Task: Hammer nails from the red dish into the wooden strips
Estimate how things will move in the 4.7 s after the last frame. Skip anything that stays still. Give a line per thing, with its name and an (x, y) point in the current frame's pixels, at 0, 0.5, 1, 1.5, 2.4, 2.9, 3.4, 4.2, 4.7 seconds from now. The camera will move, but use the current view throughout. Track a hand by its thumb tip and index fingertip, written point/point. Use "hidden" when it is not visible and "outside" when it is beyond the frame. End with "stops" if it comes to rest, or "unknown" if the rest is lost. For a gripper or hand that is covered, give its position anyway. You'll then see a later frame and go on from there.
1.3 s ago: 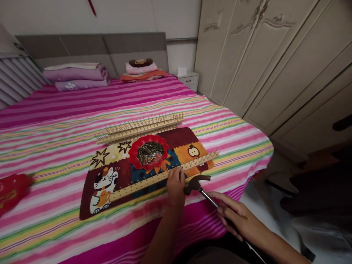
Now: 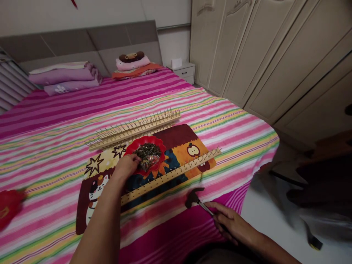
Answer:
small metal nail: hidden hidden hidden hidden hidden (143, 165) (142, 163) (174, 172) (177, 173)
left hand: (137, 161)/(141, 162) (138, 164)/(140, 163) (139, 165)/(138, 168) (131, 170)/(132, 166) (144, 163)/(142, 168) (146, 162)/(142, 164) (145, 162)/(143, 164) (174, 173)/(174, 172) (176, 174)/(178, 173)

